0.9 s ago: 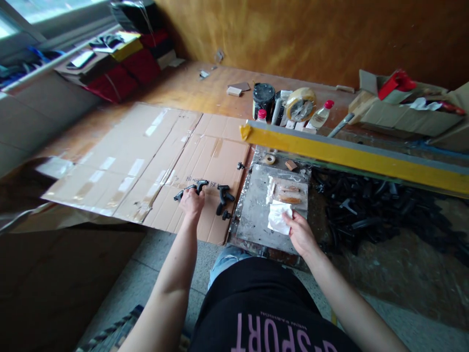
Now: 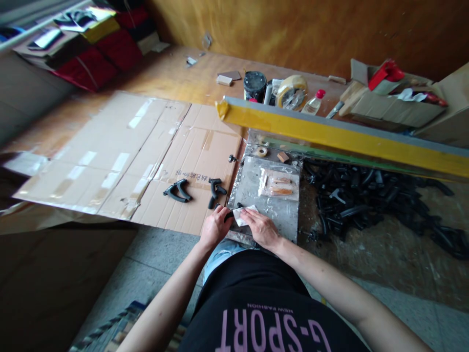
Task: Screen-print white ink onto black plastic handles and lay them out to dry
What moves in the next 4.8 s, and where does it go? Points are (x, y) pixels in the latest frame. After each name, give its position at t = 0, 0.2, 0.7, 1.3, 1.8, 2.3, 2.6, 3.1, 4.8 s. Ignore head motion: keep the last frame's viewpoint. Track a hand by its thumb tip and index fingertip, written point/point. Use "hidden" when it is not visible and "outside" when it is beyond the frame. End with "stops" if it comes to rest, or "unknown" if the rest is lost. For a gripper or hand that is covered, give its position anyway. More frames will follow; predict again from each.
white wiping cloth: (243, 215) (251, 228) (263, 201) (246, 227) (259, 217) (261, 203) (242, 200) (239, 218) (258, 206)
black plastic handle: (231, 213) (234, 211) (228, 202) (236, 214) (202, 192) stops
black plastic handle: (182, 189) (182, 189) (182, 189) (182, 189) (182, 189) (193, 188) (232, 212) (230, 210) (193, 193)
left hand: (231, 217)/(232, 216) (231, 216)/(229, 216) (227, 207)/(224, 208) (233, 218)/(231, 218) (198, 187)/(195, 190) (200, 190)/(198, 190) (230, 216)/(230, 214) (229, 216)/(230, 214) unknown
right hand: (250, 223)/(238, 215) (259, 226)/(248, 226) (263, 199)/(263, 196) (253, 228)/(244, 225) (259, 212)/(259, 209) (262, 200)/(262, 196) (249, 204)/(243, 199) (247, 222)/(236, 213) (259, 204)/(260, 201)

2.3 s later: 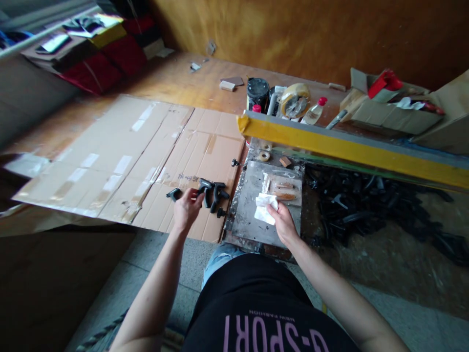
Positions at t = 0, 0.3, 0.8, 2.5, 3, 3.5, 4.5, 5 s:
white wiping cloth: (265, 208) (246, 204) (242, 223) (262, 211) (238, 214) (250, 232) (289, 226) (336, 223)
black plastic handle: (196, 193) (236, 216) (234, 215) (197, 198) hidden hidden hidden hidden
black plastic handle: (174, 195) (174, 195) (174, 195) hidden (230, 224) (238, 222) (254, 226) (338, 223)
left hand: (204, 194)/(201, 194) (233, 221)/(233, 218) (232, 221)/(233, 219) unknown
right hand: (267, 205)/(265, 201) (253, 209)/(247, 204) (251, 227)/(239, 218) (263, 209)/(263, 206) (248, 216)/(237, 213) (258, 230)/(249, 228) (287, 225)/(285, 220) (338, 226)/(334, 216)

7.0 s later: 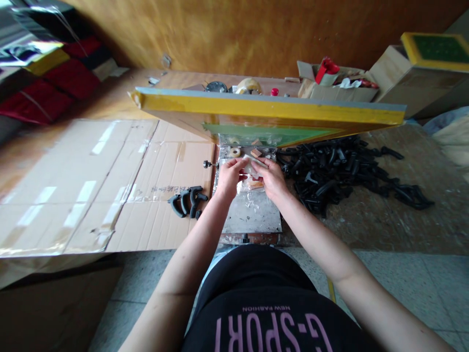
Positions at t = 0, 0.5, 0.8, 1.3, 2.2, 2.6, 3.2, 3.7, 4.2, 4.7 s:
white wiping cloth: (250, 166) (243, 174) (241, 173) (246, 161) stops
left hand: (249, 158)/(247, 163) (241, 165)/(240, 169) (239, 164)/(238, 169) (246, 149)/(246, 155) (248, 146)/(247, 150) (248, 145)/(247, 148) (248, 146)/(247, 150) (248, 145)/(247, 149) (244, 150)/(243, 154) (242, 159)/(241, 159)
right hand: (251, 161)/(252, 160) (243, 168)/(246, 166) (241, 165)/(243, 166) (247, 152)/(249, 153) (249, 148)/(249, 150) (248, 146)/(249, 149) (248, 148)/(250, 150) (248, 146)/(249, 149) (245, 154)/(248, 153) (241, 157)/(245, 157)

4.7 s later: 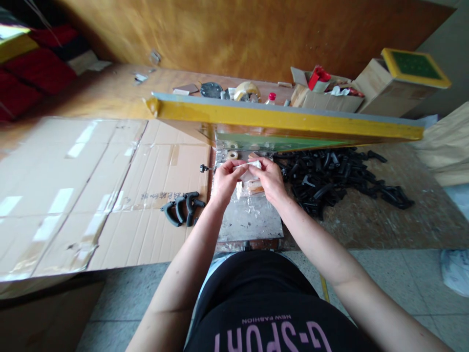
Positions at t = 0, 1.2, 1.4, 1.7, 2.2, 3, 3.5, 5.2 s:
white wiping cloth: (251, 169) (249, 166) (249, 165) (249, 165) (249, 165) (249, 165) (249, 167) (197, 167)
left hand: (247, 165)/(245, 165) (249, 154)/(247, 156) (249, 154)/(248, 156) (250, 153)/(247, 155) (248, 153)/(247, 155) (249, 153)/(248, 156) (250, 157)/(249, 159) unknown
right hand: (246, 164)/(249, 163) (248, 149)/(249, 153) (248, 148)/(249, 153) (249, 147)/(249, 153) (249, 146)/(249, 151) (249, 148)/(249, 152) (249, 152)/(250, 155) (296, 199)/(292, 197)

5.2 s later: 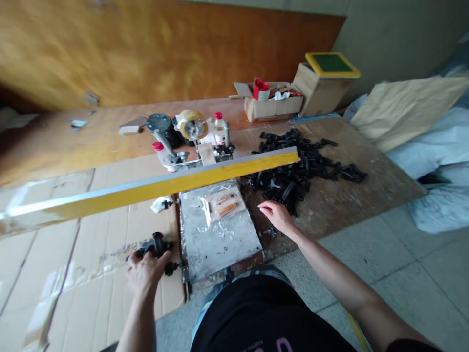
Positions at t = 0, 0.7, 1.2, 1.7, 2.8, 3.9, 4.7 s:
yellow-edged printing screen frame: (191, 182) (191, 182) (191, 182) (191, 182) (220, 227) (222, 225) (216, 177)
small wooden squeegee: (207, 154) (207, 154) (207, 154) (207, 154) (207, 154) (213, 207) (204, 157)
black plastic handle: hidden (298, 190) (306, 191) (249, 197) hidden hidden (218, 204)
right hand: (262, 209)/(258, 209) (291, 190)/(293, 184) (306, 192)/(304, 184) (252, 200)/(248, 194) (241, 170)/(240, 160) (217, 207)/(214, 209) (231, 201)/(226, 194)

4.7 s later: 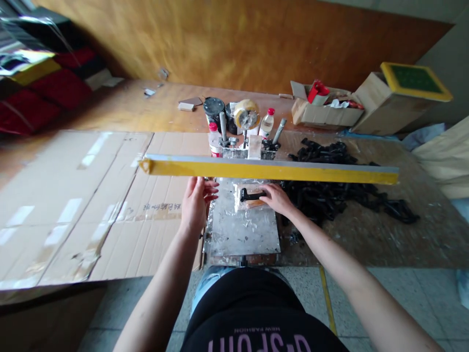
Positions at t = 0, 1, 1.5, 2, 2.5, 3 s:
yellow-edged printing screen frame: (256, 170) (230, 173) (242, 167) (249, 197) (247, 215) (247, 215)
small wooden squeegee: (254, 148) (254, 148) (254, 148) (254, 148) (250, 174) (249, 196)
black plastic handle: (252, 196) hidden hidden hidden (170, 231) (170, 231)
right hand: (263, 196)/(260, 188) (312, 201)/(309, 198) (252, 200)/(250, 198) (269, 188)/(266, 190) (251, 180)/(249, 178) (253, 196)/(249, 199)

